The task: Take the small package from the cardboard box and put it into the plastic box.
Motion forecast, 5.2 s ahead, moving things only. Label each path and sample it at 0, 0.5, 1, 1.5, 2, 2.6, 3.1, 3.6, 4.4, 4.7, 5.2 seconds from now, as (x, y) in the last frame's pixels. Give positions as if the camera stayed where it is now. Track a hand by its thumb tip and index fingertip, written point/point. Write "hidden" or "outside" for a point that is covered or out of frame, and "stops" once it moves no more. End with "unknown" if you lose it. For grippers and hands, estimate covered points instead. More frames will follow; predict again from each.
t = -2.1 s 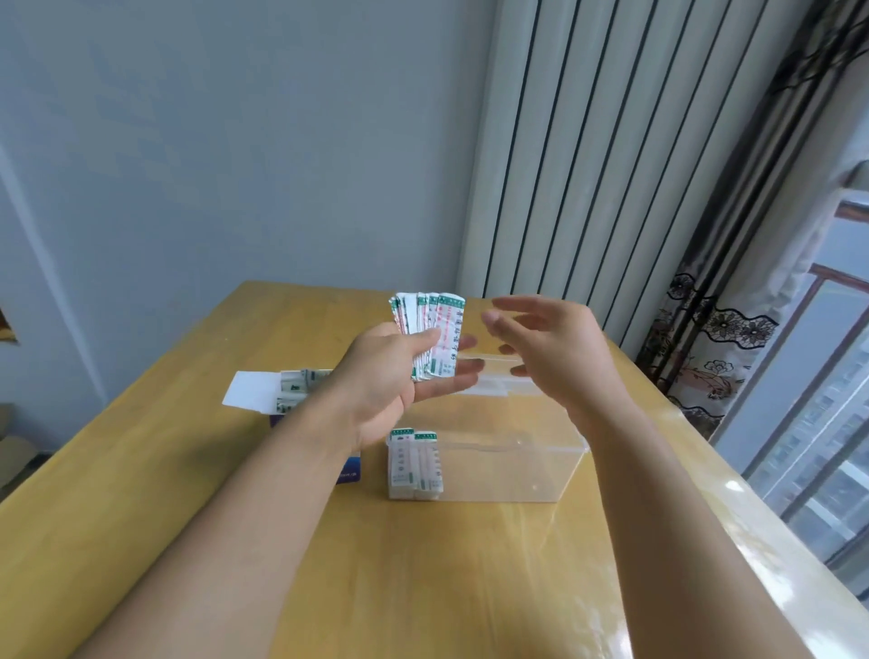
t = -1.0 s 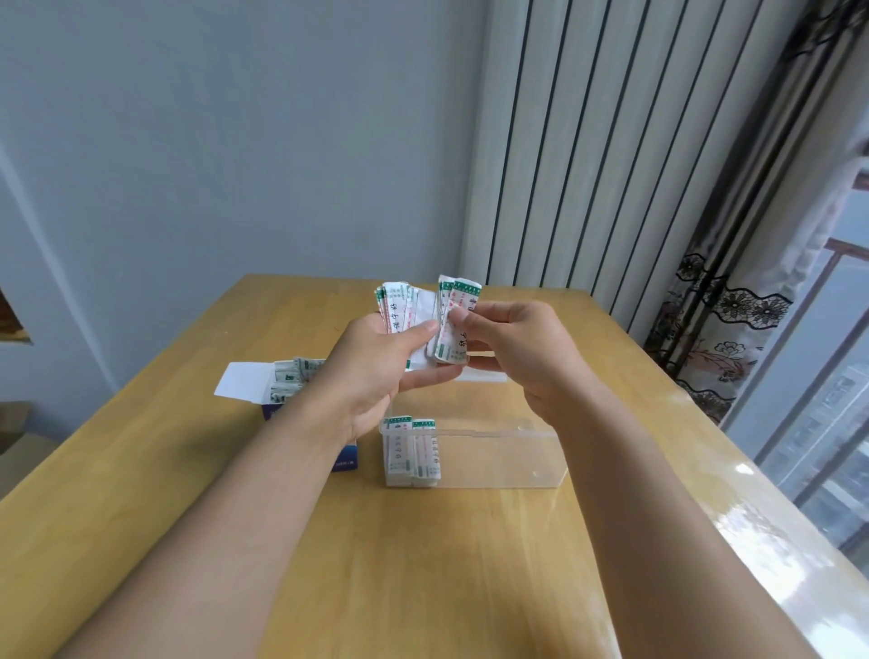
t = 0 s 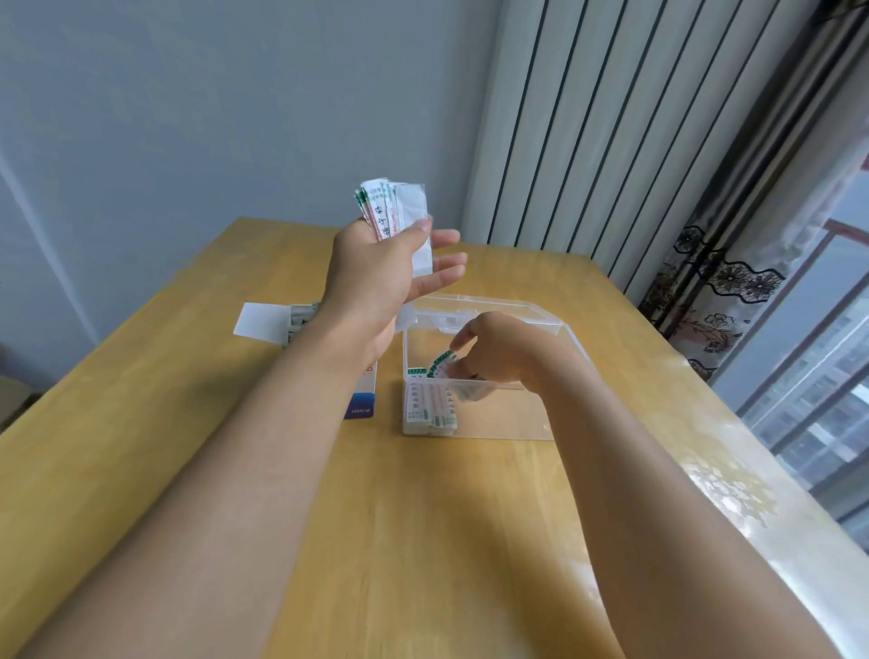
small bunch of green-and-white bandage packets: (459, 376) (441, 402) stops
stack of green-and-white bandage packets: (402, 228) (399, 226) (405, 230) (407, 233) (410, 238) (412, 240) (413, 241) (416, 252) (478, 304) (465, 297) (447, 284)
left hand: (421, 224)/(419, 216) (418, 219)/(415, 203) (423, 224)/(417, 205) (426, 229)/(422, 214) (429, 234)/(424, 218) (431, 235)/(426, 217) (433, 237)/(426, 220) (441, 257)/(446, 250) (487, 281)/(523, 303) (463, 259)/(502, 291) (467, 272)/(488, 274)
right hand: (447, 366)/(457, 346) (452, 378)/(452, 380) (449, 385)/(449, 392) (431, 401)/(431, 379) (434, 412)/(427, 372) (435, 408)/(430, 378) (415, 418)/(432, 384) (484, 303)/(467, 304) (506, 260)/(495, 257) (527, 212)/(526, 212) (513, 228)/(498, 206)

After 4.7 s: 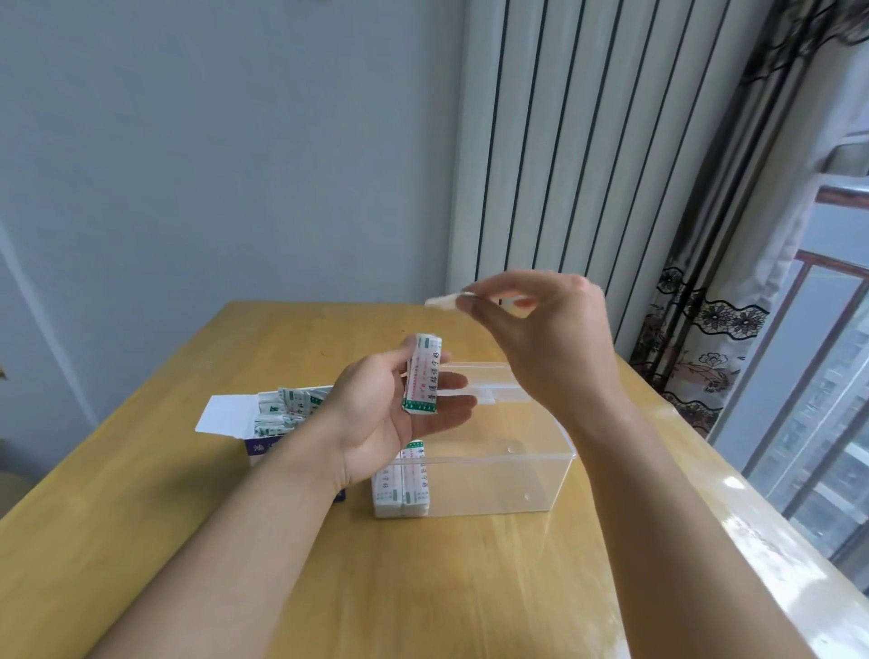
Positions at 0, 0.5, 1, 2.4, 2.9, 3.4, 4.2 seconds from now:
stack of green-and-white bandage packets: (422, 374) (402, 363) (243, 339) (357, 393) (372, 397) (368, 385) (411, 345)
left hand: (417, 338)/(459, 365) (422, 350)/(444, 349) (279, 304)/(292, 314) (423, 374)/(410, 404) (430, 407)/(418, 397) (390, 412)/(404, 419) (437, 408)/(406, 358)
right hand: (465, 294)/(466, 293) (457, 307)/(442, 288) (330, 385)/(318, 371) (397, 345)/(378, 311) (392, 364)/(365, 336) (354, 353)/(356, 341) (424, 330)/(424, 324)

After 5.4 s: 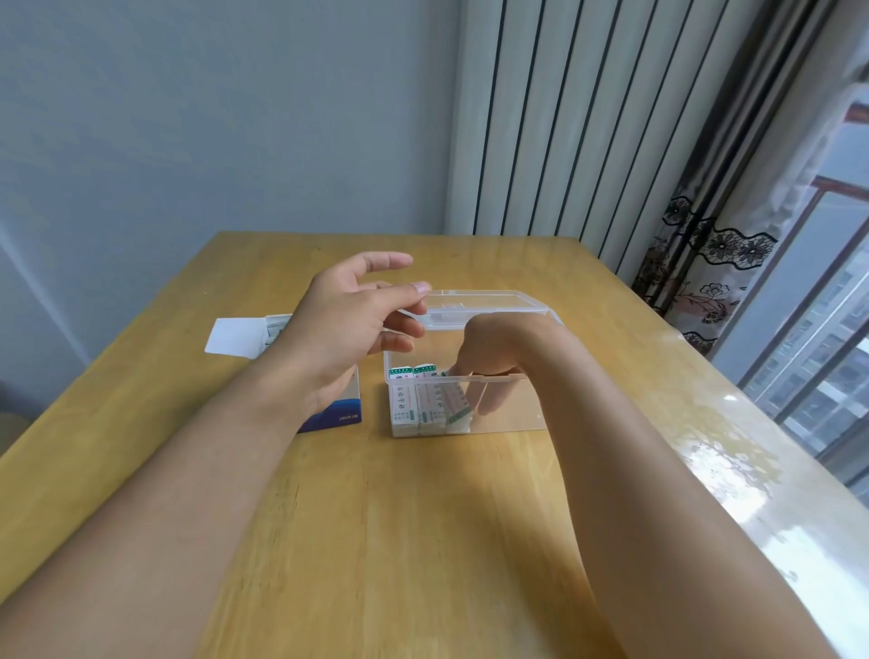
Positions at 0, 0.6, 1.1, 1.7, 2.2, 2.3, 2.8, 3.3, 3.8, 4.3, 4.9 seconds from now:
left hand: (427, 285)/(416, 258) (426, 283)/(425, 267) (425, 284)/(426, 268) (423, 280)/(422, 267) (420, 276)/(422, 264) (420, 276)/(421, 265) (415, 274)/(417, 262) (345, 234)/(348, 224) (231, 237)/(281, 260) (211, 232)/(268, 262) (250, 258)/(285, 263)
right hand: (469, 367)/(466, 383) (466, 397)/(461, 386) (453, 404)/(445, 382) (467, 365)/(455, 370) (456, 358)/(465, 397) (447, 358)/(462, 399) (471, 356)/(484, 410) (475, 325)/(481, 382) (321, 313)/(312, 301) (295, 329)/(271, 312) (297, 273)/(284, 268)

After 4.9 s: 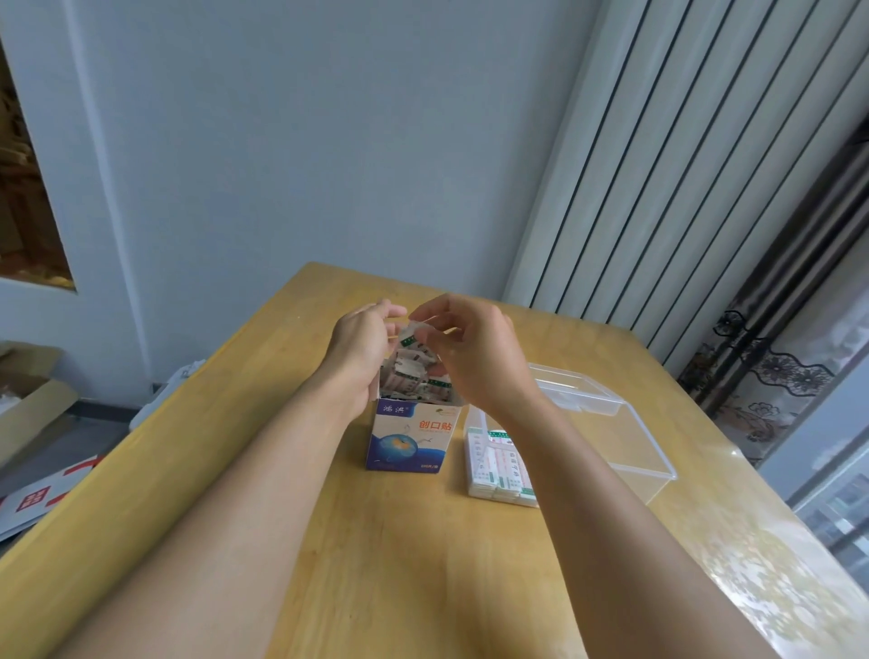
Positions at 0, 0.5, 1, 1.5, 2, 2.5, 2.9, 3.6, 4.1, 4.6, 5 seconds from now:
thin bunch of green-and-white bandage packets: (411, 356) (407, 365) (430, 324) (532, 365) (531, 377) (525, 391) (536, 403) (544, 396) (541, 398) (553, 354) (563, 425)
bunch of white-backed bandage packets: (411, 356) (407, 365) (436, 320) (528, 364) (520, 375) (520, 390) (526, 404) (528, 387) (527, 400) (512, 377) (497, 366)
left hand: (381, 304)/(406, 314) (385, 321)/(408, 315) (397, 317)/(425, 298) (567, 375)/(566, 405) (562, 392)/(572, 385) (536, 316)/(571, 375) (533, 316)/(578, 396) (543, 364)/(585, 384) (551, 380)/(563, 396) (515, 368)/(555, 368) (523, 342)/(526, 347)
right hand: (422, 327)/(414, 322) (410, 349)/(401, 342) (466, 291)/(460, 284) (552, 329)/(536, 312) (552, 342)/(551, 317) (525, 374)/(526, 345) (534, 379)/(543, 364) (554, 379)/(541, 354) (552, 380)/(543, 357) (560, 351)/(560, 346) (582, 416)/(559, 400)

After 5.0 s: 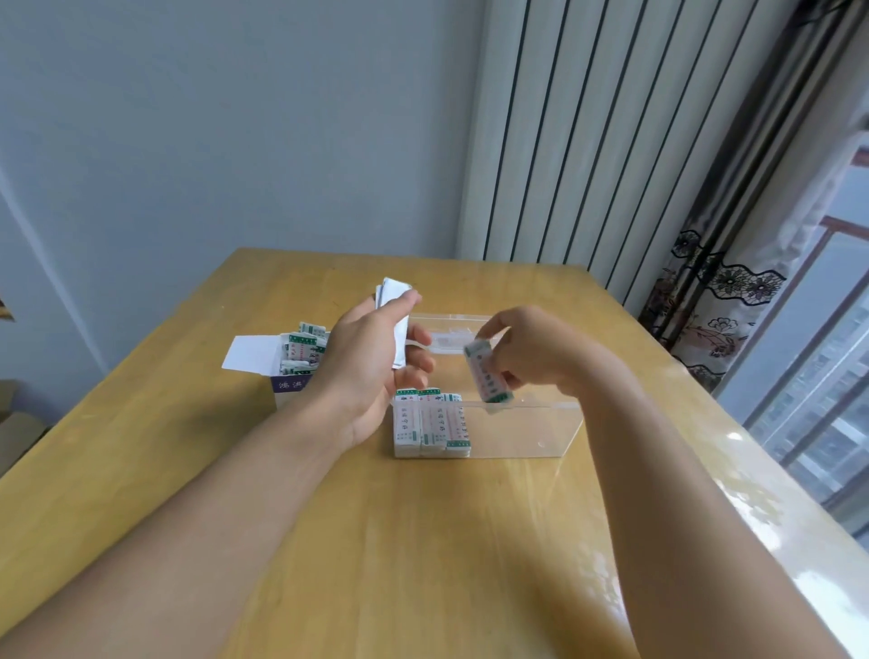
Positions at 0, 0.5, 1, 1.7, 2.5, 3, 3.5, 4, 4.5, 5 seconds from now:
thin bunch of green-and-white bandage packets: (487, 372) (464, 403) (459, 421) (457, 423) stops
bunch of white-backed bandage packets: (394, 323) (387, 321) (387, 322) (391, 324) (390, 322) (392, 324) (388, 312) (381, 303) (380, 309) (377, 309)
left hand: (413, 293)/(425, 298) (420, 296)/(419, 300) (418, 299)/(417, 303) (422, 303)/(420, 304) (421, 299)/(420, 301) (424, 303)/(423, 305) (420, 290)/(420, 295) (409, 276)/(415, 281) (414, 283)/(412, 293) (410, 283)/(415, 292)
right hand: (505, 360)/(482, 348) (465, 389)/(456, 373) (468, 408)/(454, 400) (464, 395)/(441, 385) (470, 384)/(458, 394) (435, 406)/(457, 403) (444, 436)/(462, 429) (451, 437)/(464, 426) (461, 363)/(469, 361) (477, 412)/(484, 432)

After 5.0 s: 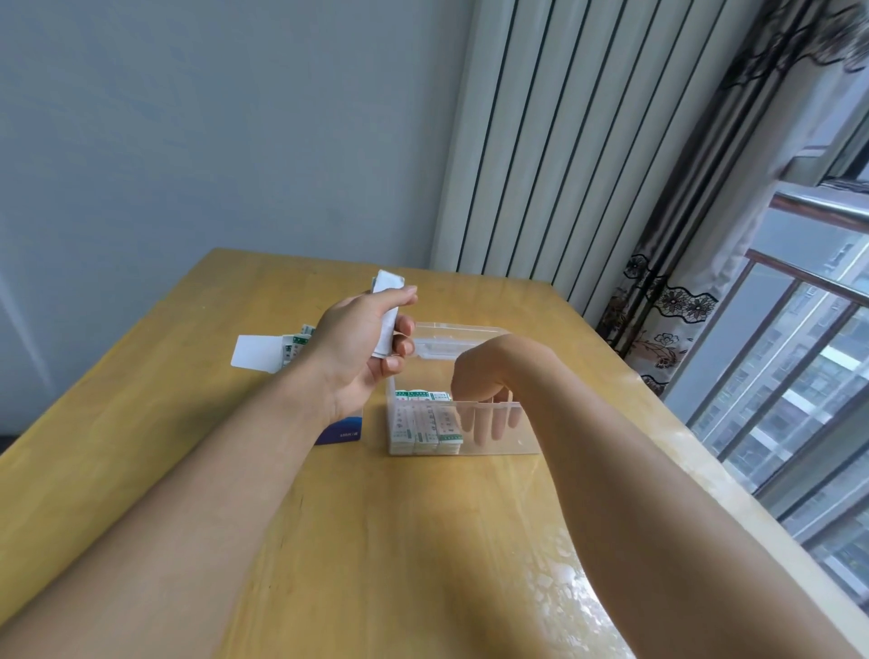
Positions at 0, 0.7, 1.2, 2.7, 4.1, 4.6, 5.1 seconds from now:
bunch of white-backed bandage packets: (384, 314) (393, 320) (411, 336) (245, 296) (425, 350) (423, 349) (386, 318)
left hand: (417, 291)/(419, 299) (404, 323)/(423, 310) (428, 339)/(440, 345) (262, 276)/(274, 286) (471, 321)/(457, 361) (476, 378)/(457, 368) (428, 307)/(403, 334)
right hand: (466, 412)/(472, 430) (464, 315)/(460, 324) (422, 301)/(416, 304) (317, 346)/(305, 321) (455, 299)/(420, 270) (447, 324)/(408, 309) (433, 292)/(405, 262)

